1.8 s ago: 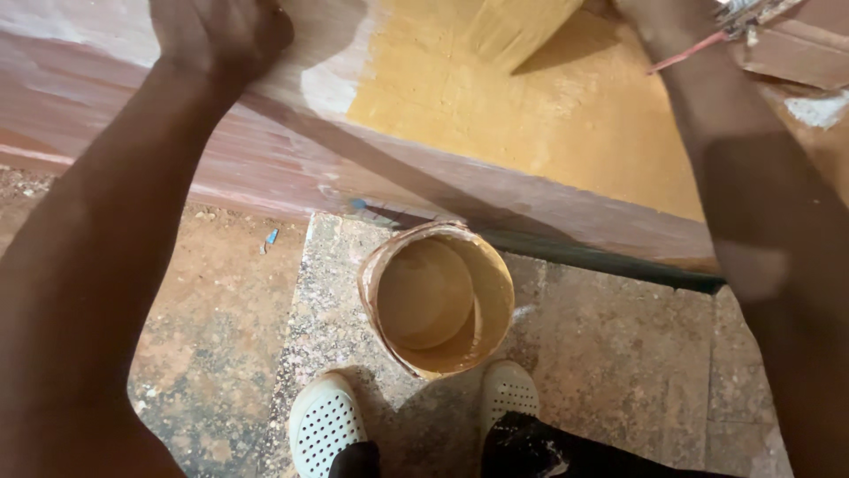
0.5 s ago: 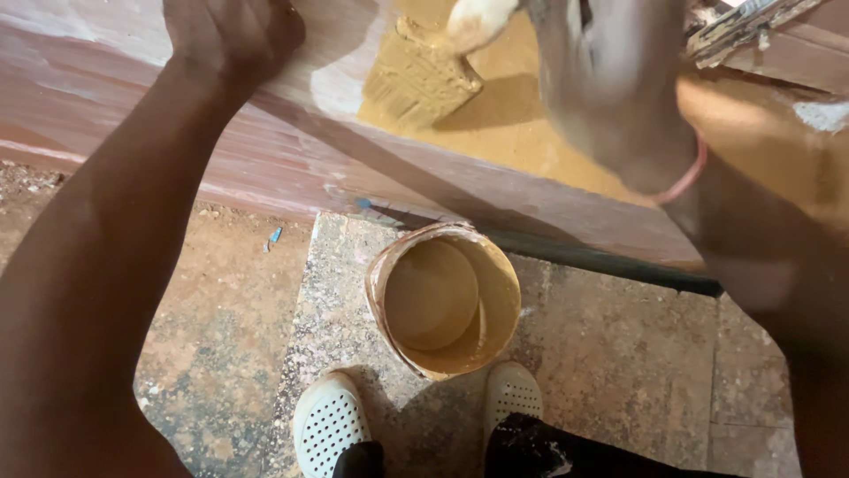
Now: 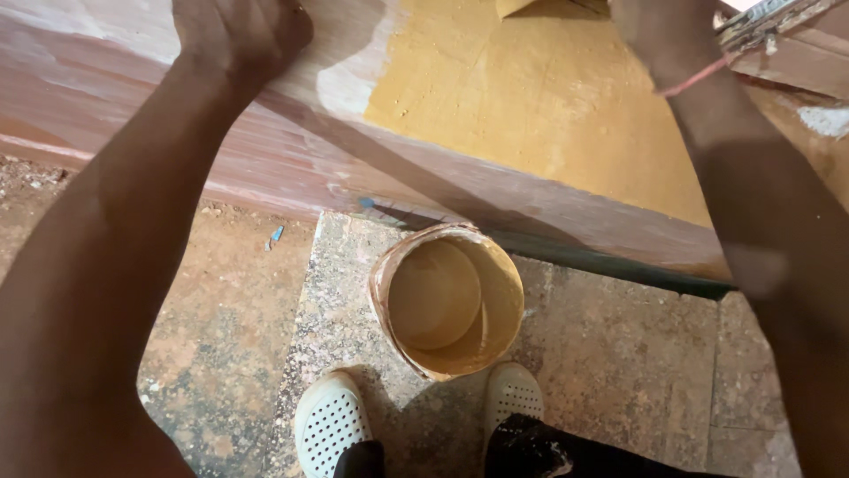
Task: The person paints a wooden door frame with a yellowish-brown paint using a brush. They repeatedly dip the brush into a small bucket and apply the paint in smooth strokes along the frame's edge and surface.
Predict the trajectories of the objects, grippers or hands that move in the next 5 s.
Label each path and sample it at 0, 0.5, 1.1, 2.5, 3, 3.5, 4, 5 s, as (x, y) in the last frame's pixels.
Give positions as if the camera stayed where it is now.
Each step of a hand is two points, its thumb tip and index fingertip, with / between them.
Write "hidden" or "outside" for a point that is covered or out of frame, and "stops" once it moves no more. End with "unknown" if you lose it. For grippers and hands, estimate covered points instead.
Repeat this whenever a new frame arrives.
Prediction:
flat paintbrush: (515, 98) (582, 127) (627, 125) (456, 305) (446, 297) (551, 327) (568, 350) (561, 345)

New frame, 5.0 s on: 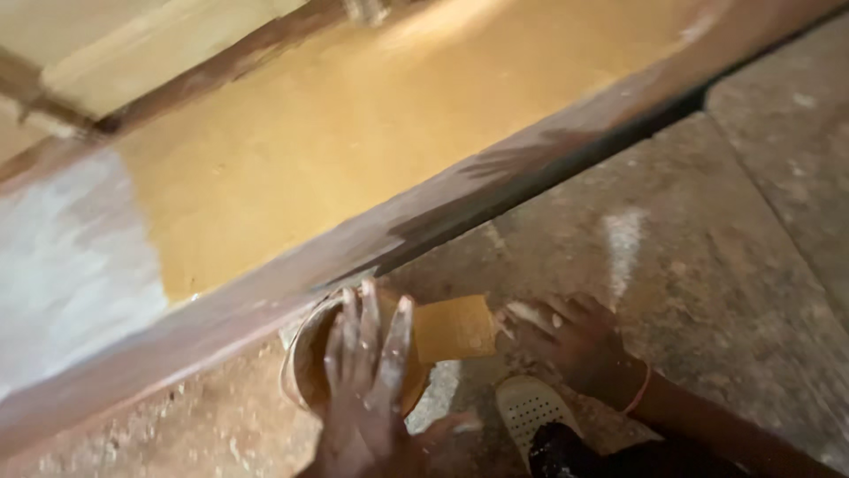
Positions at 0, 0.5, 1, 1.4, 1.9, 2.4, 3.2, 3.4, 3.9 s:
flat paintbrush: (471, 327) (659, 194) (667, 153) (592, 211) (595, 192) (544, 213) (613, 180) (521, 248) (692, 171)
left hand: (469, 419)/(396, 297) (601, 309)/(493, 267) (560, 305)/(457, 272) (504, 309)/(471, 277) (522, 301)/(451, 269) (448, 309)/(469, 299) (546, 359)/(545, 346) (594, 404)/(570, 352) (579, 364)/(558, 327)
right hand: (523, 332)/(511, 306) (651, 252)/(645, 233) (658, 207)/(661, 177) (619, 265)/(611, 240) (618, 239)/(610, 221) (575, 263)/(561, 246) (624, 231)/(608, 220) (574, 278)/(555, 270) (677, 217)/(663, 210)

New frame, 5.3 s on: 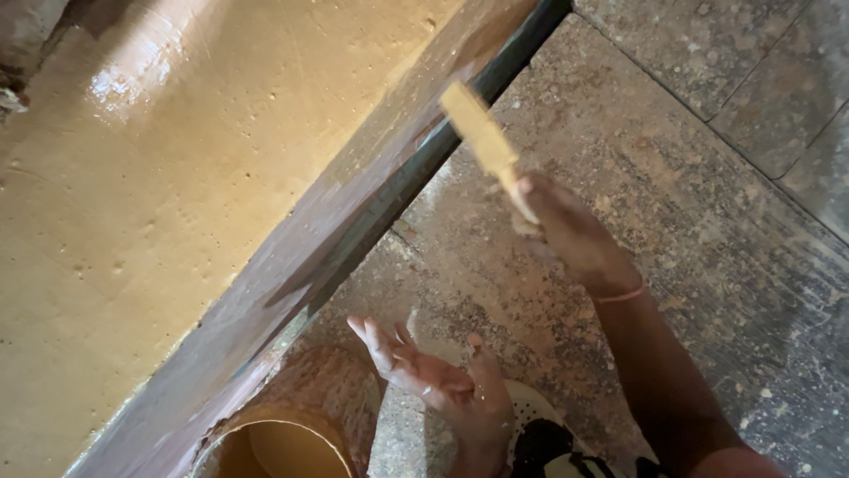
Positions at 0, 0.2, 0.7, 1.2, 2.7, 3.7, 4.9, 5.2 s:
flat paintbrush: (488, 143) (523, 86) (396, 233) (493, 107) (450, 153) (534, 81) (500, 104) (493, 94)
left hand: (473, 353)/(401, 366) (478, 353)/(400, 346) (474, 354)/(387, 354) (469, 341)/(400, 360) (456, 325)/(393, 344) (461, 332)/(395, 348) (460, 333)/(392, 355) (464, 339)/(415, 359)
right hand: (520, 170)/(495, 194) (533, 139)/(510, 154) (442, 256)/(442, 261) (502, 149)/(494, 160) (484, 175)/(484, 190) (537, 127)/(535, 141) (528, 155)/(523, 165) (513, 153)/(516, 159)

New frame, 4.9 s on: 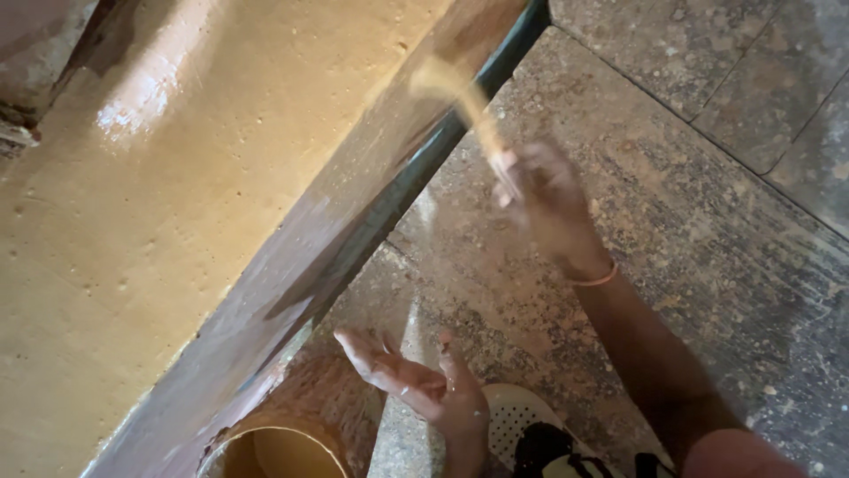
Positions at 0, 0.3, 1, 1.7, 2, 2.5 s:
flat paintbrush: (475, 112) (467, 102) (458, 124) (440, 160) (398, 339) (299, 431)
left hand: (443, 337)/(369, 359) (446, 342)/(392, 363) (505, 382)/(433, 395) outside/(396, 475) outside outside
right hand: (504, 161)/(500, 171) (490, 159)/(493, 164) (477, 201)/(473, 203) (482, 210)/(485, 220) (445, 346)/(439, 310) (326, 421)/(304, 414)

